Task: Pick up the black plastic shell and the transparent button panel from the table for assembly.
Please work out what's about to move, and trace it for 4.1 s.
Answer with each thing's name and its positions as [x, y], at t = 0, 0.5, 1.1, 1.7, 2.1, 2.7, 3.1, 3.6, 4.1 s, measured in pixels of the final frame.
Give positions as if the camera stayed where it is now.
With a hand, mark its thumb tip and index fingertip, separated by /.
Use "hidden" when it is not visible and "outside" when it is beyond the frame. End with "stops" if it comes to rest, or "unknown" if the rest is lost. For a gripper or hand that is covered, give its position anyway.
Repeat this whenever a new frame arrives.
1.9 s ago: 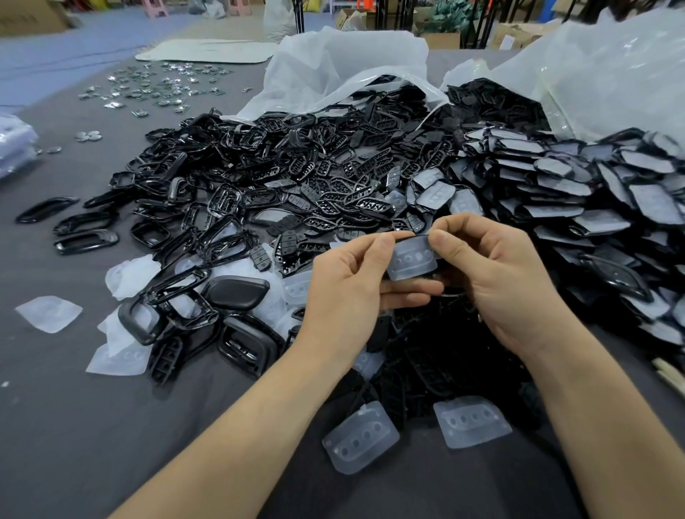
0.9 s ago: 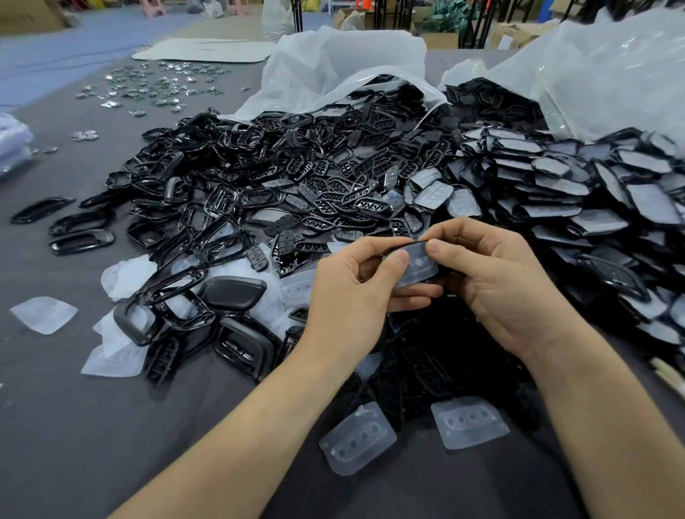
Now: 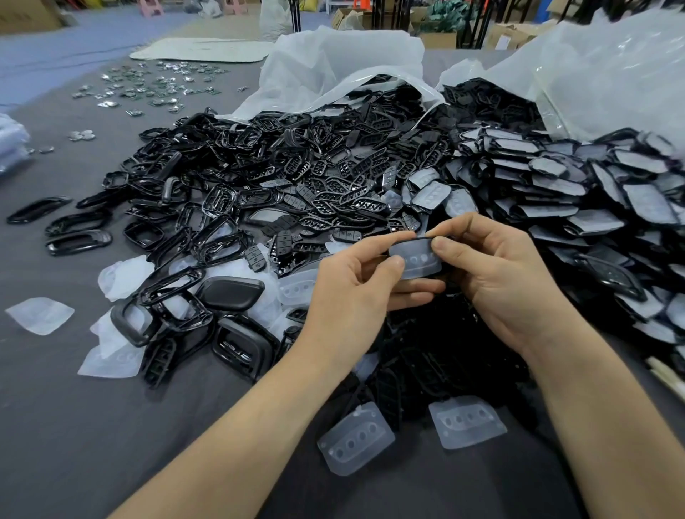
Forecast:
translucent button panel: [414, 258] [410, 263] [414, 254] [407, 260] [408, 256] [403, 248] [404, 250] [482, 214] [473, 248]
left hand: [399, 257]/[422, 234] [394, 248]/[412, 244] [411, 262]/[416, 233] [406, 271]/[416, 238] [401, 264]/[411, 248] [404, 260]/[408, 230] [411, 278]/[411, 235] [406, 273]/[409, 232] [399, 273]/[415, 234]
right hand: [428, 243]/[427, 240] [421, 245]/[419, 244] [428, 239]/[429, 238] [424, 246]/[414, 250] [454, 239]/[428, 231] [432, 238]/[438, 235] [410, 246]/[424, 240] [482, 211]/[513, 205] [469, 227]/[458, 226]

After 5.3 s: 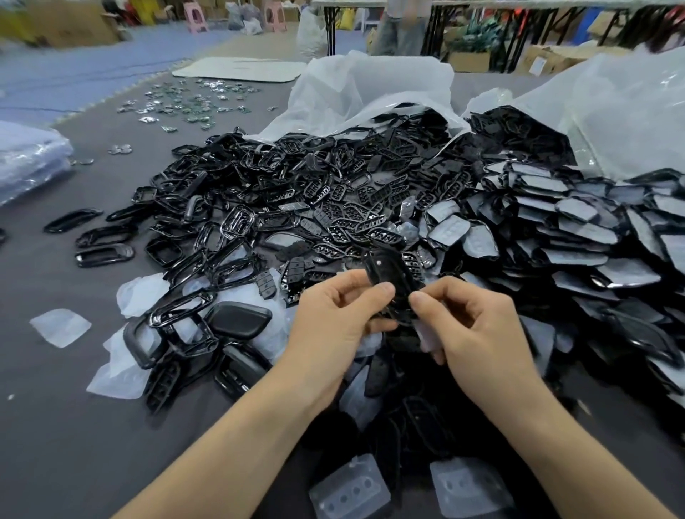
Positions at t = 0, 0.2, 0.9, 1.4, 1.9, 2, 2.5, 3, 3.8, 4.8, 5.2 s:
black plastic key fob shell: [391, 281] [392, 282] [392, 289] [413, 300] [414, 296] [415, 299] [419, 306] [423, 309] [394, 300] stops
translucent button panel: [427, 334] [429, 333] [448, 311] [463, 294] [470, 293] [472, 293] [479, 293] [461, 321] [443, 281] [420, 288] [417, 294]
left hand: [392, 289]/[399, 287] [393, 284]/[400, 279] [400, 289]/[406, 292] [425, 294]/[428, 295] [405, 289]/[423, 279] [405, 291]/[427, 279] [419, 312]/[434, 286] [421, 317]/[432, 290] [398, 292]/[401, 279] [397, 293]/[397, 275] [387, 275]/[413, 289]
right hand: [411, 292]/[411, 314] [412, 290]/[410, 313] [408, 303]/[407, 293] [459, 265]/[456, 267] [430, 279]/[424, 261] [427, 281]/[422, 268] [427, 285]/[434, 274] [432, 284]/[434, 293] [450, 271]/[465, 237] [454, 297]/[437, 303] [458, 301]/[432, 311]

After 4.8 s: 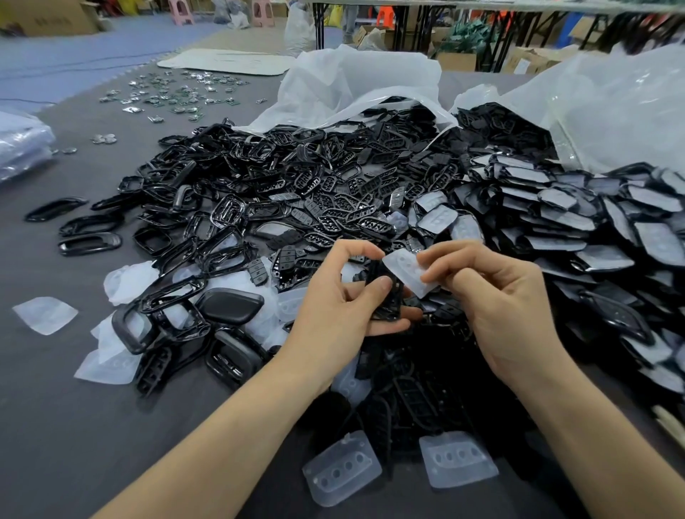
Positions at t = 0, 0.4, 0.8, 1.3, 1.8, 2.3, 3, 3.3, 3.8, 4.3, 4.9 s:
black plastic key fob shell: [383, 290] [381, 288] [379, 291] [383, 296] [385, 300] [375, 292] [375, 292] [375, 283] [370, 256] [373, 254] [359, 271]
translucent button panel: [410, 272] [407, 277] [404, 282] [412, 293] [414, 298] [395, 275] [399, 274] [402, 264] [410, 262] [411, 268] [402, 257]
left hand: [387, 278]/[387, 260] [378, 260]/[403, 272] [385, 268]/[394, 280] [394, 275]/[401, 286] [398, 272]/[410, 291] [378, 259]/[389, 274] [372, 262]/[385, 276] [382, 259]/[390, 268] [386, 267]/[393, 262] [391, 264]/[404, 257] [382, 263]/[387, 275]
right hand: [442, 281]/[426, 285] [446, 284]/[421, 293] [406, 280]/[420, 249] [410, 284]/[403, 285] [403, 288]/[403, 284] [401, 305]/[397, 265] [411, 301]/[414, 271] [412, 292]/[403, 273] [411, 275]/[427, 270] [430, 265]/[435, 261] [420, 272]/[428, 249]

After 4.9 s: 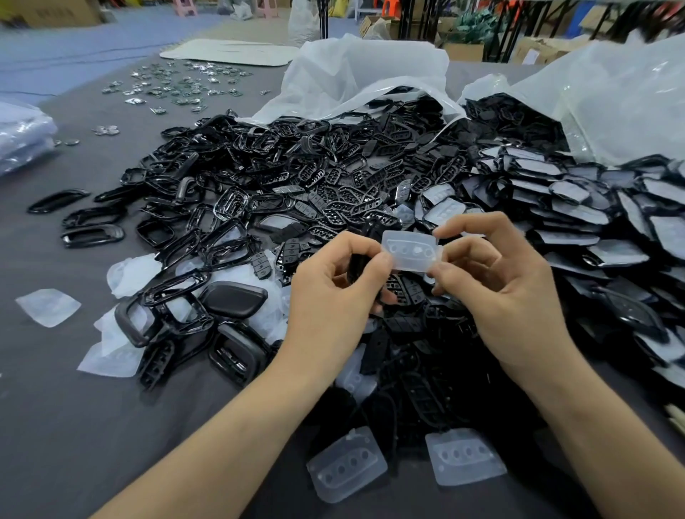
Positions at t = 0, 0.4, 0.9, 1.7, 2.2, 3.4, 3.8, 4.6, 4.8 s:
black plastic key fob shell: [365, 264] [368, 275] [400, 275] [403, 283] [404, 287] [414, 283] [407, 280] [416, 285] [414, 284]
translucent button panel: [409, 250] [406, 250] [442, 274] [437, 268] [413, 287] [416, 286] [407, 280] [416, 286] [414, 285]
left hand: [388, 256]/[394, 269] [379, 257]/[394, 268] [395, 279]/[403, 231] [383, 289]/[421, 256] [384, 290]/[424, 259] [408, 285]/[436, 255] [422, 287]/[423, 266] [405, 270]/[420, 278] [401, 265]/[420, 276]
right hand: [427, 266]/[436, 242] [418, 266]/[426, 258] [447, 243]/[450, 239] [450, 245]/[457, 247] [423, 260]/[428, 264] [426, 265]/[427, 249] [422, 264]/[427, 251] [431, 265]/[429, 258] [430, 264]/[426, 262]

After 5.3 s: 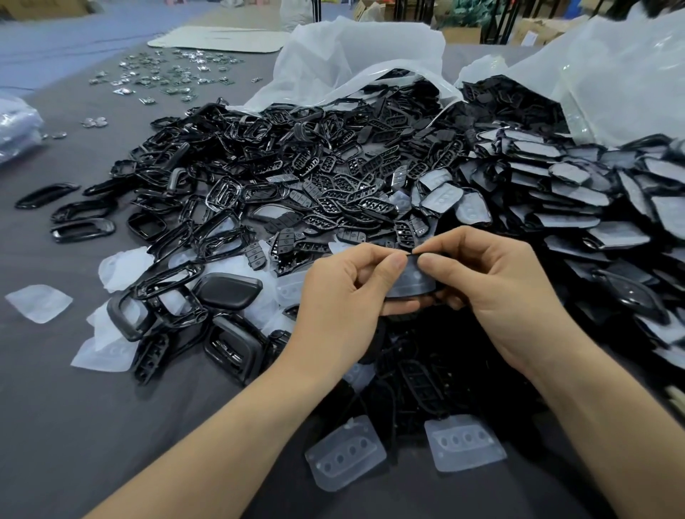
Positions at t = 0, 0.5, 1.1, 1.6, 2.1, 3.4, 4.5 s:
black plastic key fob shell: [408, 276] [408, 265] [400, 268] [403, 264] [405, 267] [408, 251] [410, 274]
translucent button panel: [408, 277] [408, 266] [400, 270] [404, 266] [406, 268] [413, 250] [414, 269]
left hand: [400, 256]/[420, 261] [388, 253]/[411, 246] [379, 260]/[407, 252] [389, 252]/[411, 247] [392, 248]/[408, 254] [404, 261]/[424, 226] [403, 259]/[412, 258]
right hand: [413, 257]/[413, 257] [416, 249]/[423, 250] [409, 253]/[417, 256] [413, 251]/[421, 254] [417, 250]/[417, 251] [419, 256]/[415, 225] [422, 267]/[424, 236]

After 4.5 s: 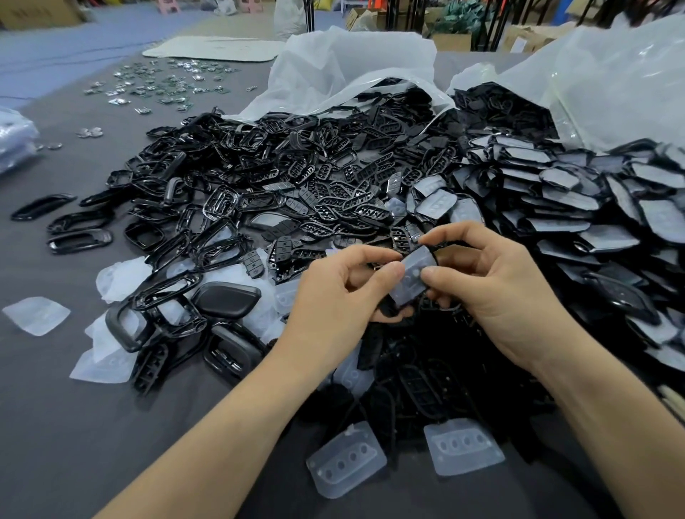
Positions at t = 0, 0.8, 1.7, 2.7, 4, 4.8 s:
black plastic key fob shell: [407, 280] [416, 290] [397, 270] [411, 276] [411, 278] [405, 259]
translucent button panel: [410, 275] [418, 292] [394, 266] [410, 274] [409, 274] [406, 259]
left hand: [399, 266]/[408, 264] [412, 283]/[408, 285] [391, 269]/[377, 268] [408, 281]/[386, 283] [410, 284]/[392, 282] [386, 260]/[382, 273]
right hand: [418, 273]/[419, 243] [414, 262]/[412, 267] [411, 261]/[410, 265] [410, 267]/[415, 264] [415, 267]/[412, 264] [430, 256]/[418, 246]

